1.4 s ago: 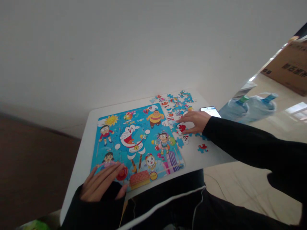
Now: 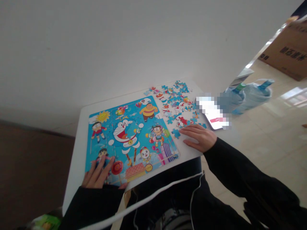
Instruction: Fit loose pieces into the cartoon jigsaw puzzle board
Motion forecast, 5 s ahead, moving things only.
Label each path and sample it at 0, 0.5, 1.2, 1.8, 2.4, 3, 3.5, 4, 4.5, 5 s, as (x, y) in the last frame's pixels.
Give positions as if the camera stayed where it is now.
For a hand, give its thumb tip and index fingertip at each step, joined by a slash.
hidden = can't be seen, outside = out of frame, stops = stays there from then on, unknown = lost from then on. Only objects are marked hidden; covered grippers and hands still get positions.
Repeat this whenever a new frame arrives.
blue jigsaw piece: (176, 134) (177, 134) (162, 134) (162, 136) (174, 132) (172, 133) (166, 136) (159, 139) stops
left hand: (121, 177)/(112, 157) (120, 176)/(115, 159) (151, 154)/(153, 141) (154, 148)/(157, 144) (155, 151)/(157, 143) (158, 159)/(157, 144) (158, 156)/(157, 144) (152, 145)/(153, 143) stops
right hand: (185, 139)/(179, 131) (179, 137)/(175, 130) (163, 136)/(160, 131) (160, 138)/(161, 133) (172, 135)/(175, 130) (171, 136)/(173, 133) (163, 139)/(167, 136) (159, 140)/(160, 135) stops

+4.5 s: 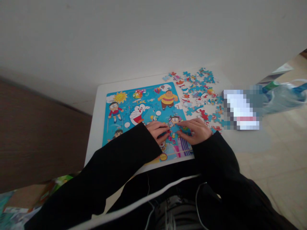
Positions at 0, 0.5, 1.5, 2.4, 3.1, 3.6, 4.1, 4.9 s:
blue jigsaw piece: (175, 129) (175, 130) (181, 136) (191, 132) hidden hidden hidden hidden
left hand: (171, 132)/(170, 130) (171, 133)/(171, 129) (173, 143)/(167, 137) (171, 144)/(165, 138) (152, 165)/(150, 151) (156, 165)/(154, 157) (154, 165)/(152, 156) (146, 164)/(150, 157)
right hand: (178, 130)/(176, 125) (178, 130)/(176, 125) (184, 137)/(183, 132) (189, 132)/(187, 128) (186, 133)/(185, 131) (184, 135)/(178, 132) (182, 136)/(175, 133) (228, 128)/(226, 123)

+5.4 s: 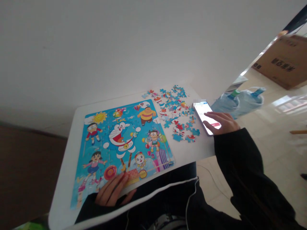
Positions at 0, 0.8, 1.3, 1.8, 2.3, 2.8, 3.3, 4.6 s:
blue jigsaw piece with purple stripes: hidden hidden hidden (173, 96) (170, 107) (164, 129) (165, 158) (154, 166)
left hand: (128, 185)/(126, 177) (131, 184)/(128, 175) (132, 183)/(128, 176) (133, 184)/(128, 176) (133, 183)/(129, 176) (139, 185)/(134, 178) (164, 165)/(164, 156) (151, 171)/(151, 165)
right hand: (205, 121)/(205, 114) (171, 111)/(172, 106) (170, 98)/(171, 93) (171, 97)/(172, 94) (170, 109)/(171, 106) (163, 129)/(166, 124) (163, 160)/(166, 156) (166, 160)/(161, 158)

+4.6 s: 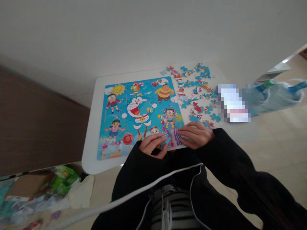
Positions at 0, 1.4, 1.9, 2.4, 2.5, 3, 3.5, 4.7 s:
blue jigsaw piece with purple stripes: (168, 139) (174, 137) (176, 135) (177, 136) (176, 136) (153, 136) (148, 133) (146, 134)
left hand: (164, 143)/(166, 138) (165, 137)/(172, 137) (174, 136)/(175, 133) (174, 137)/(176, 133) (173, 136)/(175, 133) (149, 138)/(153, 134) (147, 132)/(150, 129) (143, 133)/(148, 132)
right hand: (179, 137)/(175, 135) (182, 136)/(180, 138) (182, 136)/(181, 138) (182, 135)/(180, 138) (183, 136)/(180, 138) (182, 137)/(180, 138) (175, 137)/(173, 138) (179, 135)/(178, 136)

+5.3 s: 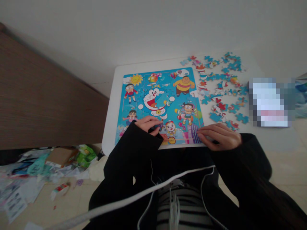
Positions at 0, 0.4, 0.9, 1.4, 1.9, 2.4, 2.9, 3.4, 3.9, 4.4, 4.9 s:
blue jigsaw piece with purple stripes: (160, 127) (161, 125) (163, 122) (163, 123) (162, 122) (181, 136) (185, 128) (203, 124) (198, 122) (196, 125) (197, 125)
left hand: (159, 125)/(163, 123) (159, 123)/(162, 121) (160, 121)/(161, 117) (160, 122)/(162, 117) (159, 121)/(161, 117) (179, 141)/(176, 139) (173, 145)/(176, 141) (173, 145)/(176, 141) (183, 143)/(184, 138) (193, 136)/(191, 127) (192, 133)/(193, 126)
right hand: (198, 133)/(198, 134) (198, 133)/(198, 134) (197, 133)/(196, 133) (197, 133)/(196, 135) (199, 134)/(198, 136) (184, 142)/(181, 136) (189, 127)/(183, 124) (207, 122)/(205, 118) (200, 121)/(197, 117) (200, 123)/(197, 120) (197, 125)/(195, 121)

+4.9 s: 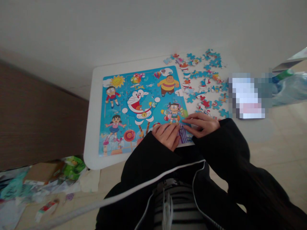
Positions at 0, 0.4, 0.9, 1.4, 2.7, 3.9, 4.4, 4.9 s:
left hand: (179, 134)/(180, 126) (179, 135)/(180, 126) (179, 135)/(181, 129) (178, 135)/(181, 128) (183, 143)/(177, 126) (185, 144)/(184, 125) (183, 143)/(183, 128) (182, 144)/(183, 131)
right hand: (184, 125)/(182, 121) (186, 126)/(183, 123) (186, 127)/(183, 126) (186, 128)/(180, 126) (190, 138)/(186, 134) (210, 128)/(204, 124) (251, 83)/(249, 77) (213, 83)/(213, 75)

